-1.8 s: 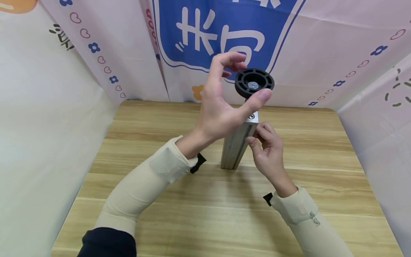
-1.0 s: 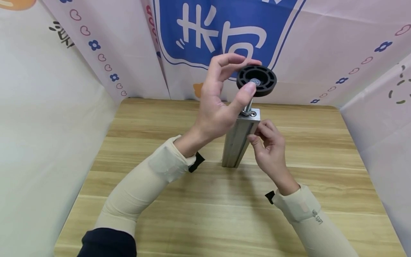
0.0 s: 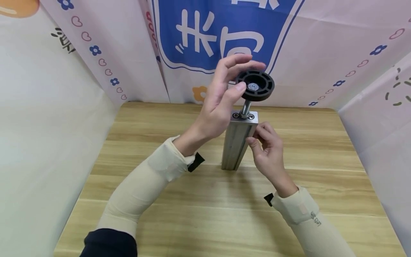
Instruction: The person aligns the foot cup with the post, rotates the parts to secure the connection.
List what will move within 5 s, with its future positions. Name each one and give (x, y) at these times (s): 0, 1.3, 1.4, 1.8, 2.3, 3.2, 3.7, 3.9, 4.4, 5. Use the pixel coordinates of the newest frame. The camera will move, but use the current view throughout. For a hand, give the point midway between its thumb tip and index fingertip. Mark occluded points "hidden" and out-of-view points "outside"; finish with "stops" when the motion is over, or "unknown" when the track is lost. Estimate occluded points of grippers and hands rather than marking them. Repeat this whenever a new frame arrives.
left hand: (239, 72) (240, 76) (240, 75) (241, 70) (242, 75) (244, 82) (241, 77) (241, 76) (241, 79) (243, 80)

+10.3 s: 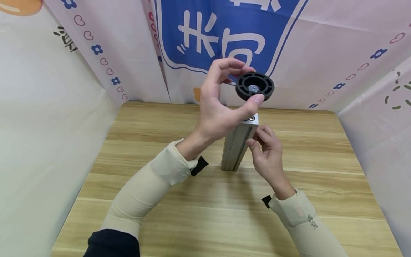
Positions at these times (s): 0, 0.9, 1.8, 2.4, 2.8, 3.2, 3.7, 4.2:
left hand: (244, 81) (240, 79) (222, 89) (218, 101) (218, 109) (221, 115) (223, 119) (228, 120)

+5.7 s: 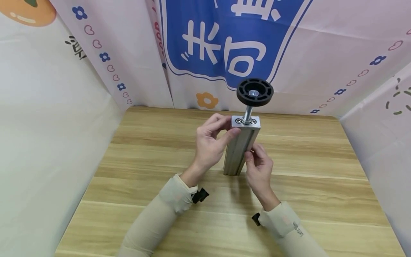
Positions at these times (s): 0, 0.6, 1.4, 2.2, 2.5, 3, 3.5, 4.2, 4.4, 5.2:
black foot cup with threaded stem: (254, 94) (251, 93) (221, 92) (195, 104) (190, 106) (183, 112) (175, 118) (171, 128) (171, 132) (170, 142)
silver aluminum post: (240, 146) (239, 147) (237, 150) (232, 150) (230, 150) (229, 151) (227, 151) (229, 155) stops
left hand: (232, 124) (230, 124) (218, 125) (206, 132) (204, 133) (200, 136) (195, 139) (192, 144) (192, 145) (190, 152)
right hand: (239, 146) (238, 147) (238, 145) (236, 146) (235, 146) (232, 147) (229, 146) (225, 147) (225, 147) (221, 149)

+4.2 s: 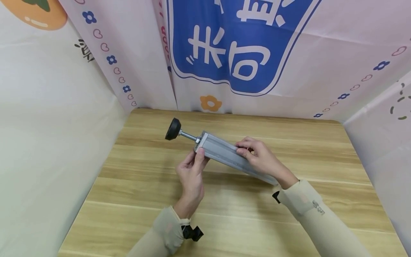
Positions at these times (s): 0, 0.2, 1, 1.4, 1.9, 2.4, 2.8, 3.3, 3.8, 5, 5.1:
black foot cup with threaded stem: (176, 130) (176, 133) (175, 144) (176, 146) (177, 150) (178, 152) (178, 154) (177, 155) stops
left hand: (196, 145) (196, 147) (194, 153) (194, 155) (194, 158) (195, 159) (195, 160) (194, 161) (194, 163) (191, 166) (191, 166)
right hand: (229, 149) (229, 149) (225, 151) (224, 153) (223, 157) (223, 158) (222, 158) (223, 157) (220, 156) stops

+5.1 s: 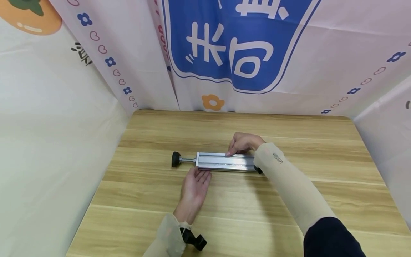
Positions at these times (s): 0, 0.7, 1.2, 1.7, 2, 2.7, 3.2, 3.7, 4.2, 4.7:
left hand: (193, 168) (194, 165) (194, 166) (192, 166) (192, 166) (192, 168) (190, 171) (188, 170) (188, 166) (187, 158)
right hand: (222, 156) (222, 155) (222, 156) (221, 155) (221, 155) (223, 151) (225, 150) (227, 152) (231, 152) (234, 156)

